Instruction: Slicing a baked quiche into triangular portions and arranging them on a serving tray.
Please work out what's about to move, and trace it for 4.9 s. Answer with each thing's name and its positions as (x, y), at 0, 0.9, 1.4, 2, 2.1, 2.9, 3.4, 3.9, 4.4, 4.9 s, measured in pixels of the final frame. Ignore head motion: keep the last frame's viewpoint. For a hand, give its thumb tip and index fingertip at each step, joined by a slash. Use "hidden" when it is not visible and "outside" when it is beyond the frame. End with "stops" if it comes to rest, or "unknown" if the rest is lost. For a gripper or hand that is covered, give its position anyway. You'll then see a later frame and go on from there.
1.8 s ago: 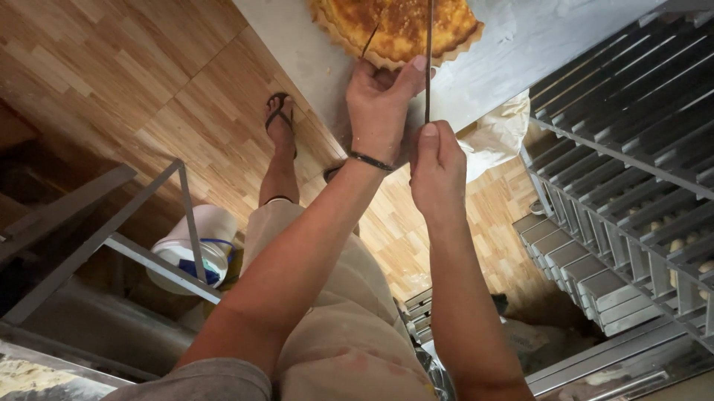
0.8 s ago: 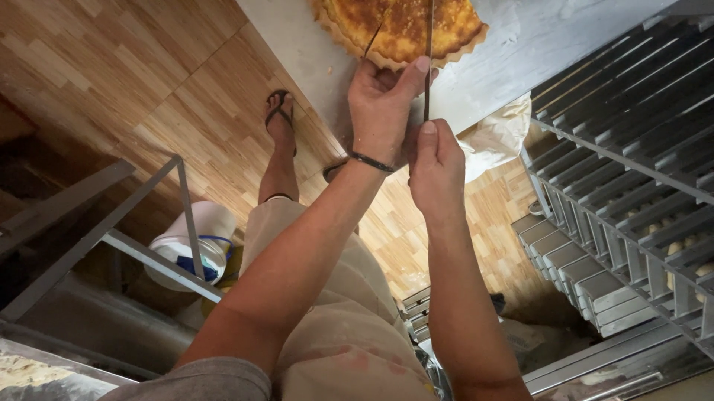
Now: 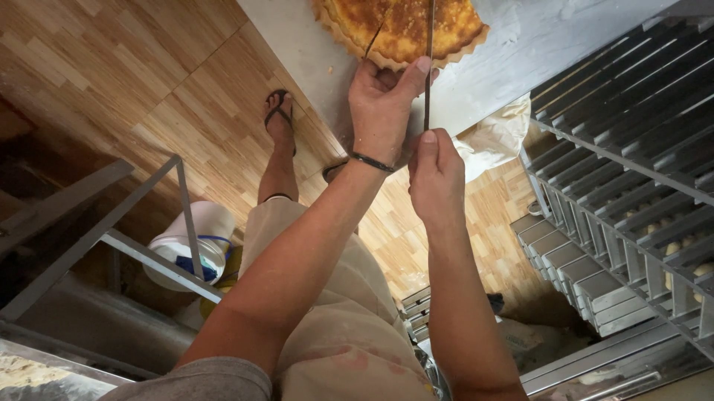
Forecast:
long knife with black handle: (428, 85) (428, 95) (427, 109) (443, 108) (440, 91) (428, 89) (428, 98) (426, 116) (436, 109) (426, 108)
right hand: (430, 133)/(417, 159) (430, 143)/(417, 169) (429, 161)/(414, 184) (442, 163)/(421, 183) (439, 143)/(420, 165) (431, 137)/(416, 162) (431, 145)/(415, 168) (429, 168)/(413, 190) (435, 163)/(418, 183) (427, 156)/(411, 176)

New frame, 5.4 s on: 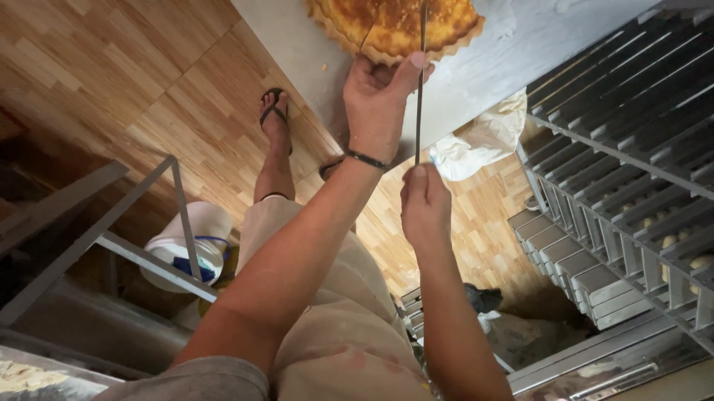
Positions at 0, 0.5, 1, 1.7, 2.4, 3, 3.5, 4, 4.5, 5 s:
long knife with black handle: (419, 116) (420, 112) (429, 137) (421, 96) (420, 77) (421, 77) (422, 87) (423, 99) (422, 81) (425, 72)
left hand: (421, 55)/(399, 61) (421, 52)/(401, 55) (416, 55)/(399, 45) (421, 52)/(396, 64) (421, 52)/(401, 56) (422, 53)/(401, 57) (424, 51)/(404, 61) (422, 54)/(402, 56) stops
right hand: (420, 167)/(406, 189) (421, 163)/(409, 186) (428, 192)/(413, 210) (423, 143)/(409, 167) (421, 122)/(409, 145) (421, 125)/(411, 150) (423, 134)/(416, 162) (424, 146)/(410, 170) (425, 127)/(414, 155) (427, 121)/(418, 151)

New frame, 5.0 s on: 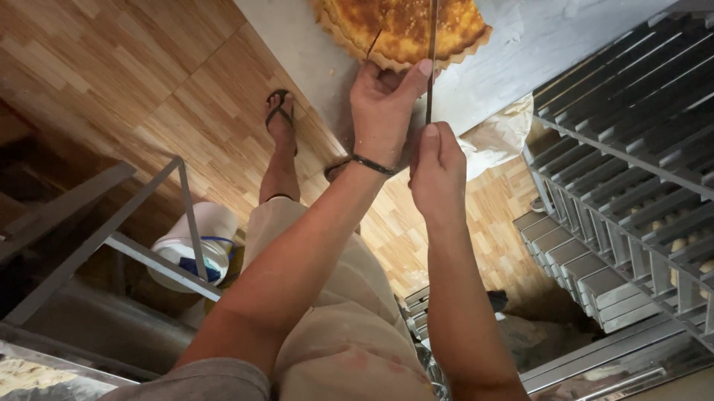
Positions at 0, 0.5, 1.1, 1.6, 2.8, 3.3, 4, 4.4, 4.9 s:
long knife with black handle: (431, 81) (430, 88) (428, 87) (425, 89) (419, 98) (425, 175) (517, 239) (517, 215) (518, 172)
baked quiche wedge: (353, 19) (353, 19) (353, 19) (353, 19) (353, 19) (353, 19) (353, 19) outside outside
left hand: (426, 64)/(408, 62) (427, 65)/(404, 71) (427, 64)/(410, 65) (429, 62)/(407, 71) (435, 72)/(400, 80) (430, 78)/(405, 83) outside outside outside
right hand: (432, 130)/(422, 159) (432, 135)/(422, 164) (429, 134)/(419, 162) (427, 130)/(415, 155) (424, 138)/(411, 136) (433, 224)/(424, 238) (502, 287)/(496, 284) (424, 295)/(414, 287) (485, 247)/(482, 245)

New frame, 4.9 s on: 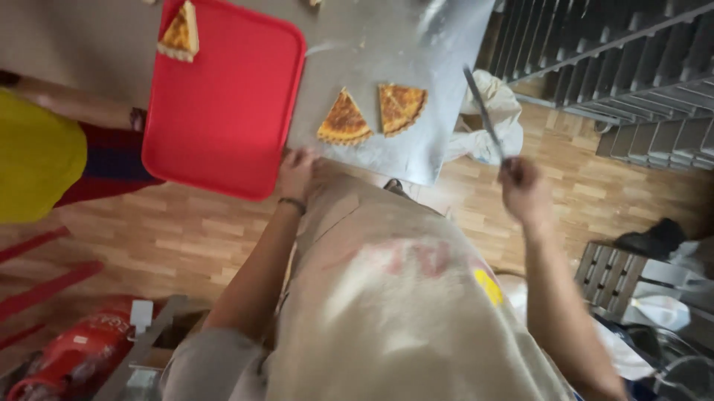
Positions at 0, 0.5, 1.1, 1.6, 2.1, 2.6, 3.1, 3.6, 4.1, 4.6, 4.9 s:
long knife with black handle: (486, 120) (477, 114) (464, 105) (472, 200) (524, 289) (380, 214) (346, 144) stops
left hand: (320, 150)/(306, 149) (319, 171)/(317, 155) (341, 63)/(345, 50) (478, 116)/(485, 117) (435, 244)/(429, 247) (336, 144)/(334, 149) (342, 136)/(340, 140) stops
right hand: (506, 164)/(507, 165) outside (477, 163)/(480, 151) (476, 256)/(481, 241) (514, 297)/(507, 286) (386, 216)/(374, 219) (348, 171)/(338, 174) (346, 169)/(337, 173) (346, 169)/(336, 175) stops

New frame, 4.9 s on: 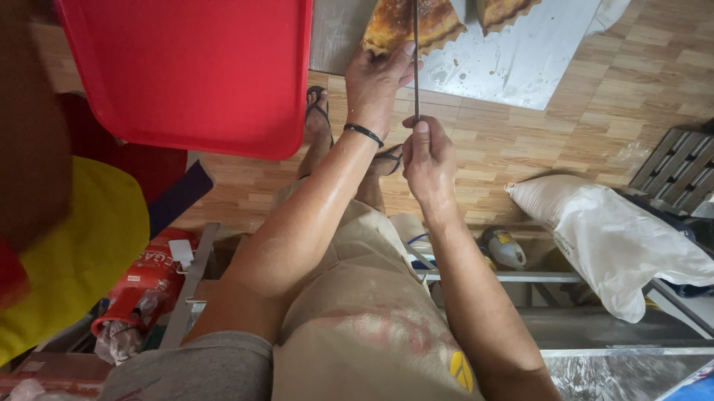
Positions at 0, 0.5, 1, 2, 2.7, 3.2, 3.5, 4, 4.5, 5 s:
long knife with black handle: (416, 72) (416, 90) (419, 120) (413, 77) (413, 82) (416, 79) (413, 69) (415, 52) (414, 53) (412, 67)
baked quiche wedge: (412, 22) (411, 24) (412, 25) (411, 29) (411, 24) (414, 21) (411, 8) stops
left hand: (412, 45)/(405, 48) (412, 46)/(403, 50) (412, 47)/(404, 46) (406, 46)/(387, 55) (408, 46)/(392, 49) (410, 45)/(393, 48) (408, 45)/(390, 43) (409, 38)/(392, 37) (408, 39)/(395, 30) (409, 38)/(393, 31)
right hand: (423, 120)/(403, 128) (424, 139)/(405, 146) (429, 173)/(410, 179) (417, 123)/(402, 136) (414, 129)/(399, 147) (416, 124)/(403, 145) (414, 123)/(402, 143) (417, 106)/(407, 128) (415, 105)/(404, 129) (413, 113)/(402, 137)

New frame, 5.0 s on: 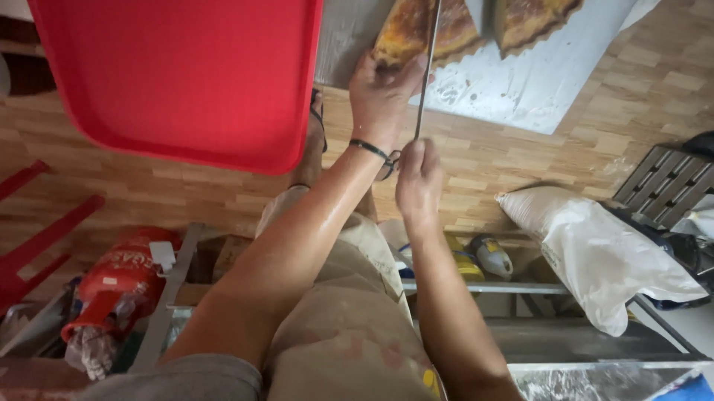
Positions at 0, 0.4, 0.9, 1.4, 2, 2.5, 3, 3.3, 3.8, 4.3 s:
long knife with black handle: (424, 87) (428, 75) (427, 73) (429, 66) (426, 74) (427, 68) (428, 68) (428, 71) (429, 72) (426, 83)
right hand: (422, 134)/(409, 158) (424, 123)/(410, 145) (422, 124)/(409, 148) (424, 117)/(410, 140) (424, 122)/(409, 142) (424, 119)/(411, 143) (425, 117)/(412, 140) (426, 118)/(413, 142) (425, 129)/(410, 150) (424, 136)/(408, 158)

